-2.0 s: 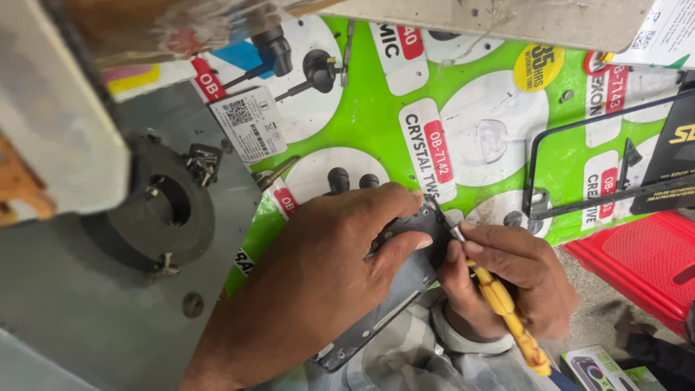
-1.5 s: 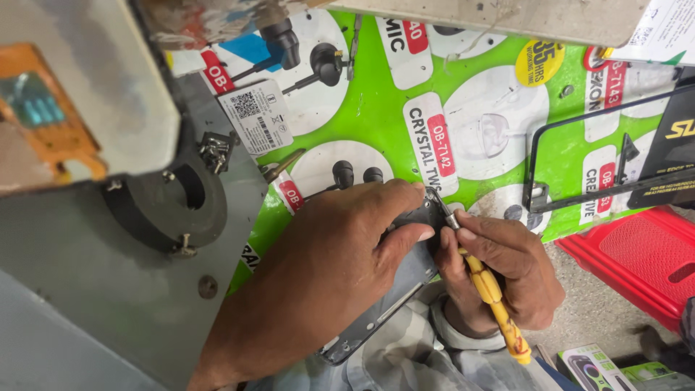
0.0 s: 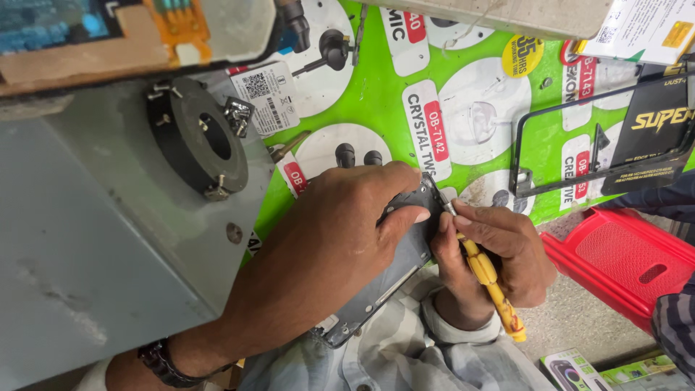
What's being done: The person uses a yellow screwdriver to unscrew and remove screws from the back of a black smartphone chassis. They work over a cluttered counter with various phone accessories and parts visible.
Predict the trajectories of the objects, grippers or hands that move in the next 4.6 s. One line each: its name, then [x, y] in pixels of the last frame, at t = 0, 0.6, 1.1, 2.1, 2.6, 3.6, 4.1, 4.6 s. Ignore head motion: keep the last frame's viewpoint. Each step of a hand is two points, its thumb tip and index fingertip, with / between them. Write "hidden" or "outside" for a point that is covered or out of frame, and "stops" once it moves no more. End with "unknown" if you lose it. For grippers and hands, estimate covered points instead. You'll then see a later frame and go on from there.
yellow screwdriver: [480, 266] [472, 260] [496, 258] [476, 265] [479, 262] [514, 262] [490, 270] [485, 267]
right hand: [442, 211]/[468, 220] [434, 208]/[462, 213] [468, 213]/[494, 213] [438, 210]/[468, 217] [440, 207]/[464, 212] [477, 217]/[508, 220] [451, 210]/[475, 219] [445, 209]/[467, 216]

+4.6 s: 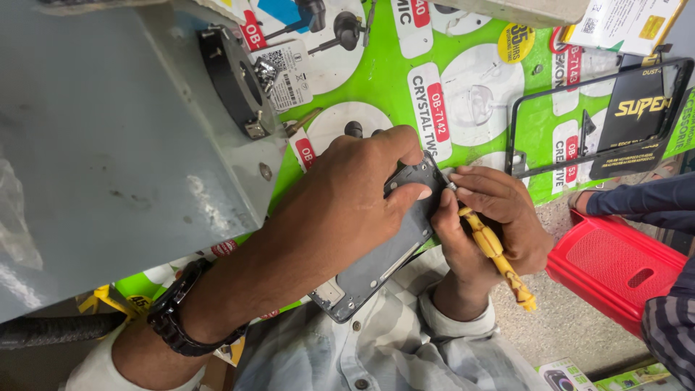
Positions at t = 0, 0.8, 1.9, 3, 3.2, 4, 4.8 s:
yellow screwdriver: [484, 239] [475, 231] [495, 239] [480, 238] [479, 226] [570, 164] [639, 304]
black smartphone chassis: [380, 237] [378, 237] [386, 237] [386, 236] [384, 235] [366, 213] [454, 251]
left hand: [424, 194]/[408, 161] [425, 195]/[411, 165] [428, 195]/[412, 166] [432, 192]/[422, 157] [427, 196]/[413, 166] [415, 186]/[404, 132] [474, 199]/[478, 156]
right hand: [446, 187]/[466, 191] [438, 174]/[454, 182] [455, 186]/[474, 192] [445, 170]/[463, 182] [441, 166]/[460, 178] [521, 112]/[532, 109] [642, 242]/[692, 232]

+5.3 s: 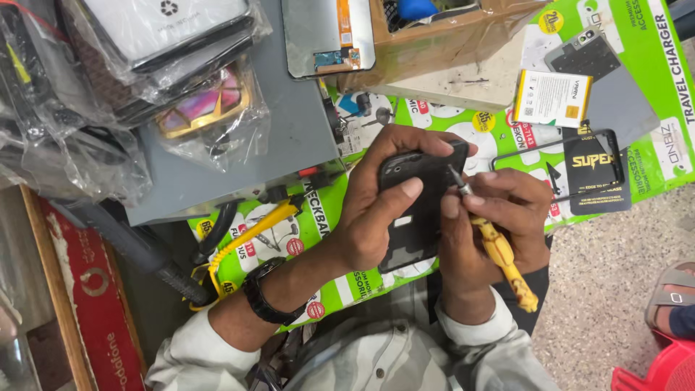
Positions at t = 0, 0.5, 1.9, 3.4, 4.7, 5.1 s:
yellow screwdriver: [492, 241] [449, 260] [446, 254] [438, 258] [460, 271] [462, 279]
left hand: [417, 182]/[439, 155] [384, 206]/[430, 167] [385, 196]/[445, 150] [389, 190]/[448, 150] [406, 207]/[463, 166] [412, 213]/[466, 175]
right hand: [450, 193]/[472, 200] [410, 234]/[442, 235] [403, 230]/[440, 230] [395, 223]/[426, 230] [416, 250]/[453, 252] [426, 259]/[459, 261]

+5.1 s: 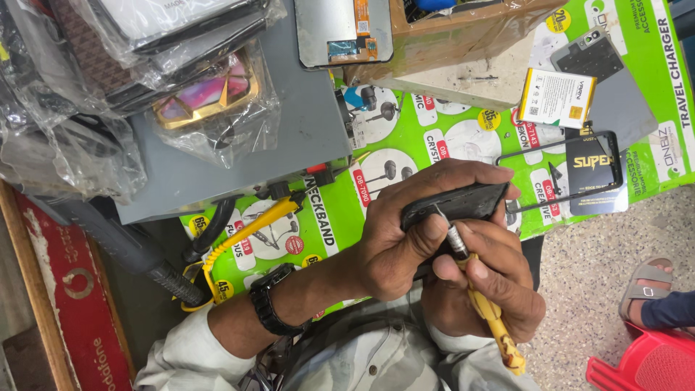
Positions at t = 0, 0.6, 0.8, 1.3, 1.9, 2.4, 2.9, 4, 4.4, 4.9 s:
yellow screwdriver: [478, 290] [473, 286] [468, 283] [465, 280] [490, 281] [491, 276] [487, 274] [485, 265] [483, 255] [493, 261]
black smartphone chassis: [447, 219] [437, 220] [433, 218] [432, 214] [438, 218] [435, 215] [433, 212] [428, 212] stops
left hand: [435, 223]/[487, 182] [425, 220]/[480, 174] [421, 216]/[477, 173] [421, 214]/[475, 170] [468, 212]/[483, 188] [457, 212]/[476, 180] [451, 209]/[475, 174] [454, 199]/[479, 177] [461, 196]/[476, 179] [436, 192]/[467, 173]
right hand: [439, 267]/[475, 270] [439, 262]/[477, 268] [430, 256]/[470, 263] [425, 254]/[467, 260] [465, 252]/[497, 261] [469, 247]/[499, 257] [459, 249]/[490, 251] [438, 235]/[466, 249] [455, 228]/[481, 219] [446, 240]/[485, 244]

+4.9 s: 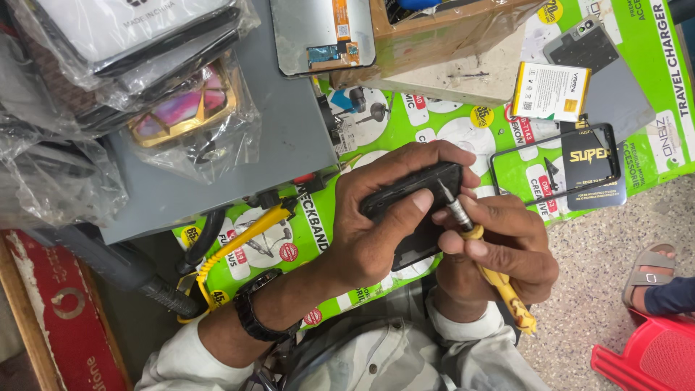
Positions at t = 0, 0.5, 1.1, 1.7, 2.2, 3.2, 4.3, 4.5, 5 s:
yellow screwdriver: [486, 261] [476, 260] [478, 264] [479, 267] [473, 257] [462, 259] [460, 253] [472, 254] [460, 257]
left hand: [424, 193]/[456, 172] [422, 201]/[456, 168] [450, 199]/[464, 179] [457, 200]/[464, 176] [446, 193]/[460, 171] [438, 192]/[458, 173] [437, 184]/[456, 168] [430, 190]/[452, 171] [422, 197]/[445, 159]
right hand: [438, 241]/[478, 244] [428, 235]/[456, 246] [434, 233]/[462, 245] [437, 237]/[464, 245] [439, 232]/[460, 241] [432, 224]/[455, 241] [431, 221]/[452, 240] [429, 223]/[464, 242] [420, 225]/[450, 239]

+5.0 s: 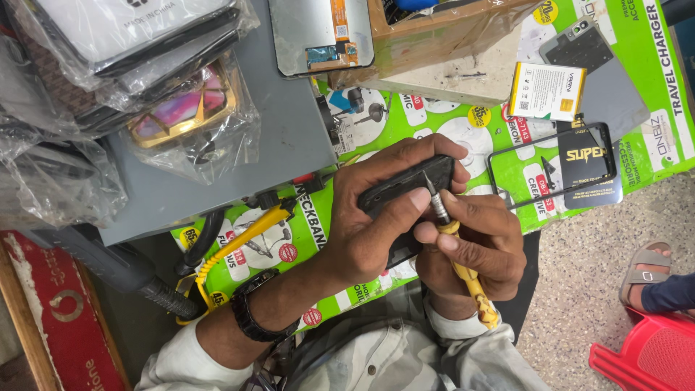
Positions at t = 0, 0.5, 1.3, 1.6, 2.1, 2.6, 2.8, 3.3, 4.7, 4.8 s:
yellow screwdriver: [458, 254] [469, 256] [467, 249] [464, 251] [468, 245] [472, 251] [480, 244] [561, 181] [523, 204] [518, 200]
black smartphone chassis: [405, 204] [410, 204] [410, 203] [410, 203] [410, 199] [410, 202] [412, 198] [413, 232] [422, 214] [422, 214]
left hand: [419, 194]/[442, 156] [441, 196]/[460, 171] [446, 182]/[461, 168] [439, 182]/[463, 167] [445, 177]/[460, 169] [449, 181]/[460, 167] [445, 178]/[458, 159] [349, 125]/[456, 125] [400, 165]/[452, 87] [406, 166]/[459, 89]
right hand: [418, 223]/[448, 236] [424, 221]/[459, 245] [426, 217]/[454, 238] [421, 219]/[450, 239] [425, 215]/[462, 234] [428, 222]/[462, 240] [440, 214]/[480, 230] [585, 173]/[559, 166] [479, 181]/[472, 169] [475, 180]/[469, 169]

